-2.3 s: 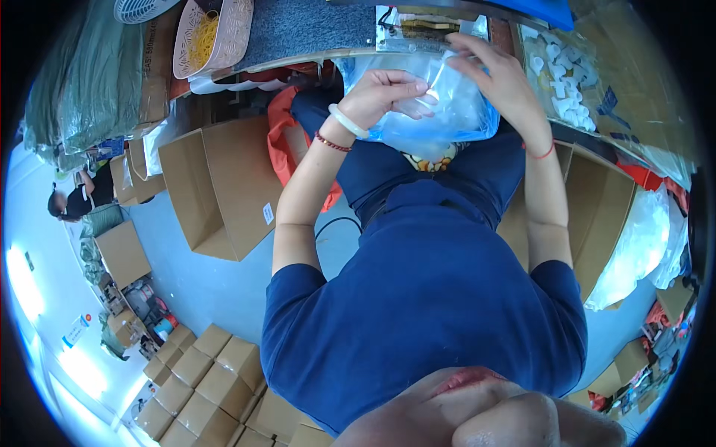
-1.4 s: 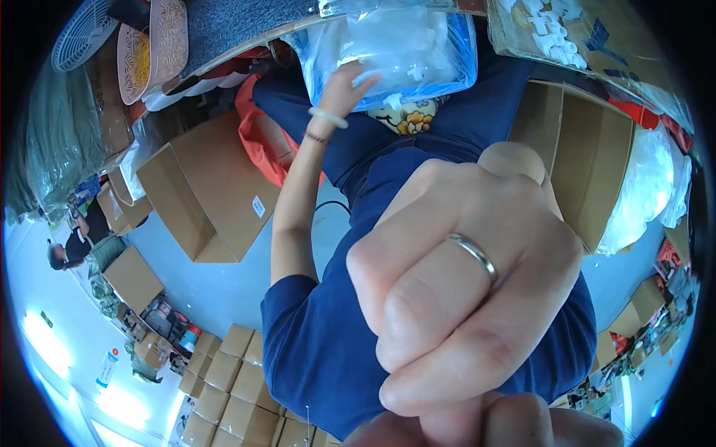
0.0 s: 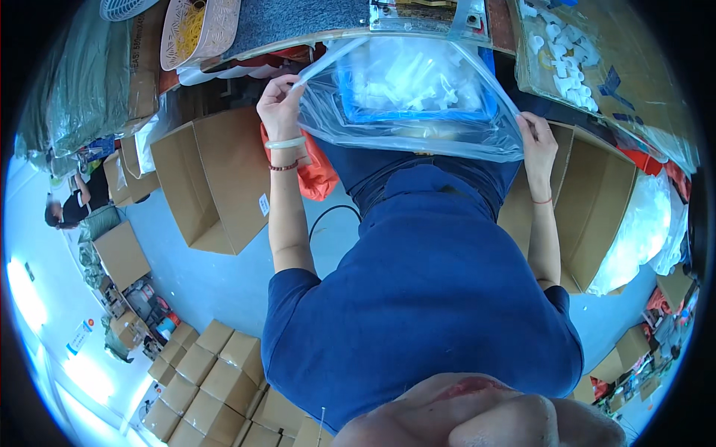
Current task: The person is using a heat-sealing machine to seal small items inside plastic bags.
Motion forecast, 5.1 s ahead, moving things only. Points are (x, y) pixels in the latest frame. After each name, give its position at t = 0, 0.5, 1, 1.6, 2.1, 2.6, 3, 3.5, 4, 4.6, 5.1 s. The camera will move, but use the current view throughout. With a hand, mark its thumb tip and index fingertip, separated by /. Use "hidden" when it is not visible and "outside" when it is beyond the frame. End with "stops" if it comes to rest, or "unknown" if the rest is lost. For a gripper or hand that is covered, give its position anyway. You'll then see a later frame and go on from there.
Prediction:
large clear bag filled with white parts: (409, 92) (410, 86) (413, 100) (423, 102) (416, 100) (411, 87) (418, 91) (454, 85) (445, 82) (425, 87) (414, 81)
left hand: (298, 85)/(295, 82) (316, 116)/(318, 108) (263, 150)/(259, 150) (449, 111)/(460, 91) (433, 94)/(442, 90) (406, 79)/(418, 65) (402, 88)/(414, 75) (413, 79)/(411, 66) (416, 77)/(423, 59) (418, 76)/(417, 71) (406, 67)/(404, 63)
right hand: (522, 119)/(526, 114) (500, 130)/(494, 120) (551, 152)/(549, 141) (460, 109)/(451, 97) (447, 65)/(445, 61) (444, 95)/(442, 80) (438, 60)/(429, 59) (414, 85)/(410, 72) (421, 73)/(408, 68) (430, 88)/(430, 80) (422, 66)/(412, 67)

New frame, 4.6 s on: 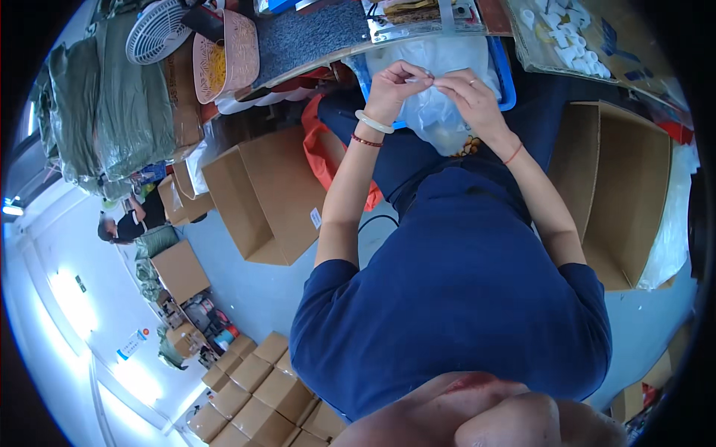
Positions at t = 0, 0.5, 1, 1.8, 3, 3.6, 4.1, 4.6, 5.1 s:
large clear bag filled with white parts: (436, 87) (428, 83) (435, 87) (543, 158) hidden hidden hidden hidden hidden
large empty clear plastic bag: hidden hidden hidden (425, 67) (450, 74) (431, 77) (421, 75) (397, 83) (407, 98)
left hand: (427, 78)/(424, 73) (416, 71)/(412, 68) (453, 122)/(444, 120) (388, 89)/(394, 88) (443, 103)/(438, 94) (420, 65)/(420, 67) (396, 71)/(386, 64) (325, 74)/(330, 72) (311, 112)/(301, 97)
right hand: (440, 87)/(437, 79) (432, 67)/(424, 70) (467, 90)/(472, 79) (681, 260)/(689, 234) (518, 123)/(517, 113) (449, 73)/(453, 65) (457, 58)/(454, 48) (485, 89)/(478, 70) (561, 91)/(565, 80)

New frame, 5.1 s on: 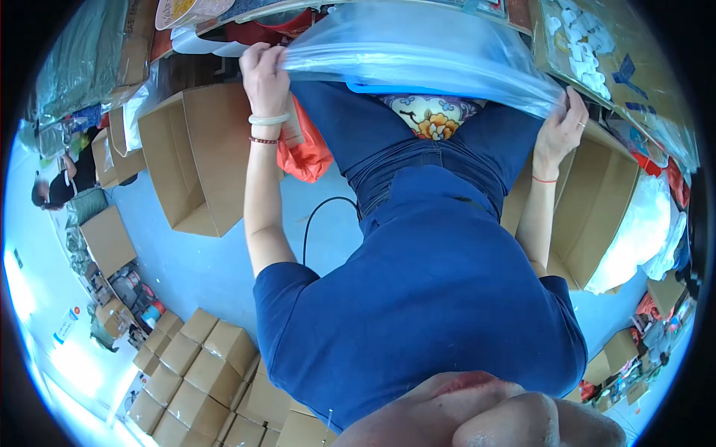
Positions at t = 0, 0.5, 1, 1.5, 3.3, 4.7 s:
large empty clear plastic bag: (416, 54) (439, 88) (441, 70) (428, 67) (422, 54) (437, 43)
left hand: (281, 55)/(276, 35) (304, 85)/(302, 76) (296, 91)/(297, 81) (336, 57)/(351, 58) (336, 17)/(331, 12) (295, 115)/(292, 110)
right hand: (561, 97)/(569, 88) (584, 119)/(586, 112) (579, 128)/(573, 116) (523, 82)/(508, 79) (416, 41)/(419, 33) (436, 45)/(435, 41)

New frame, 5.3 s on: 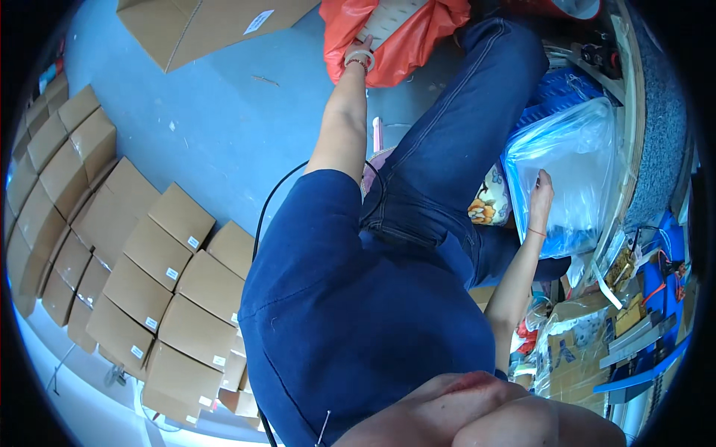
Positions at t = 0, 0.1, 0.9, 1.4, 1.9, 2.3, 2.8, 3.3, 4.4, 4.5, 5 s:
stack of small plastic bags: hidden hidden (384, 39) (564, 356) (568, 383) (580, 368) (567, 245) (507, 128) (685, 245) (681, 244) (683, 264)
yellow rubber band: hidden hidden hidden (575, 231) (588, 254) (585, 262) (570, 214) hidden hidden hidden hidden
left hand: (374, 37)/(364, 47) (373, 40)/(363, 49) (362, 47)/(362, 41) (529, 225)/(556, 169) (568, 267)/(595, 227) (558, 249)/(570, 221) (473, 133)/(469, 67) (407, 73)/(393, 17) unknown
right hand: (537, 176)/(539, 167) (536, 177)/(538, 168) (546, 184)/(550, 176) (578, 251)/(587, 218) (569, 259)/(582, 243) (562, 264)/(574, 270) (573, 225)/(579, 201) unknown

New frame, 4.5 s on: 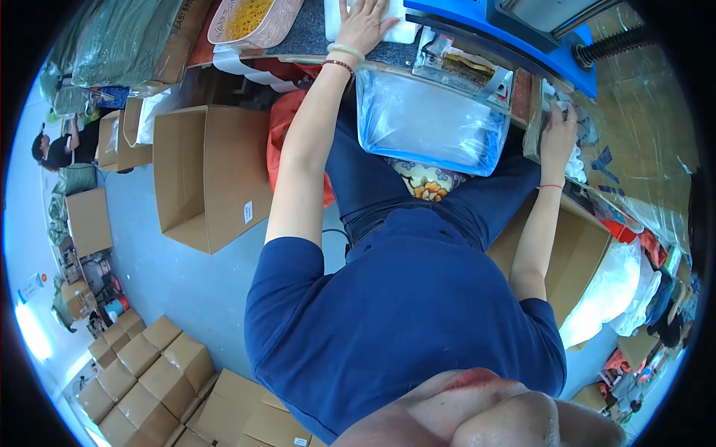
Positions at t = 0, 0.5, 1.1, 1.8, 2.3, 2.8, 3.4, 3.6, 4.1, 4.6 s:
small white plastic part: hidden (558, 111) (554, 129) hidden hidden hidden hidden hidden hidden (506, 117)
left hand: (392, 19)/outside (390, 26)/outside outside outside outside outside outside outside outside (392, 20)/outside
right hand: (553, 111)/(557, 100) (552, 111)/(559, 107) (549, 126)/(556, 119) (529, 129)/(535, 121) (514, 134)/(520, 124) (503, 130)/(507, 120) (485, 131)/(489, 121) (487, 134)/(490, 124) (485, 136)/(489, 125) (509, 122)/(511, 110)

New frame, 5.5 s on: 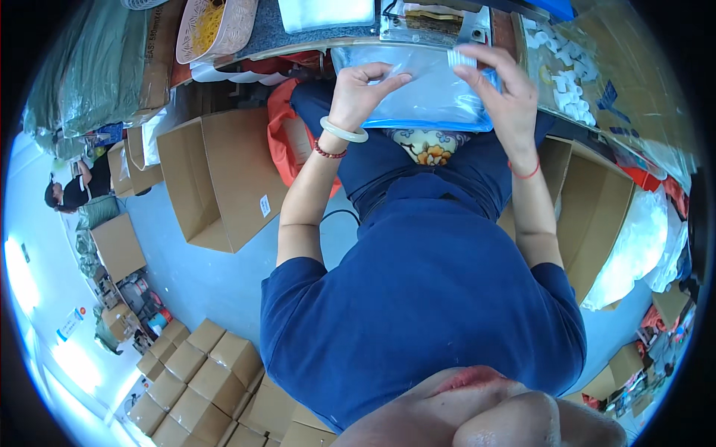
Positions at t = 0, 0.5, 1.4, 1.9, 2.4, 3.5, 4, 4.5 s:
small clear plastic bag: (412, 69) (443, 98) hidden hidden hidden hidden hidden hidden
small white plastic part: (460, 58) (448, 69) hidden hidden hidden hidden hidden hidden
small clear plastic bag: hidden hidden (330, 23) (390, 64) (441, 92) hidden hidden hidden
small white plastic part: hidden hidden hidden (459, 87) (451, 65) hidden hidden hidden
small clear plastic bag: hidden hidden hidden hidden hidden (378, 45) (444, 87) (434, 42)
small white plastic part: hidden hidden hidden hidden hidden (468, 70) (448, 65) hidden
left hand: (404, 79)/(400, 76) (430, 105)/(436, 104) (361, 40)/(349, 16) (387, 73)/(381, 68) (426, 93)/(432, 93) (365, 58)/(360, 50) (423, 89)/(430, 88) (418, 43)/(420, 45)
right hand: (460, 77)/(463, 58) (456, 71)/(452, 55) (540, 50)/(543, 37) (465, 91)/(466, 72) (457, 65)/(453, 50) (480, 75)/(478, 57) (450, 69)/(444, 51) (540, 45)/(543, 31)

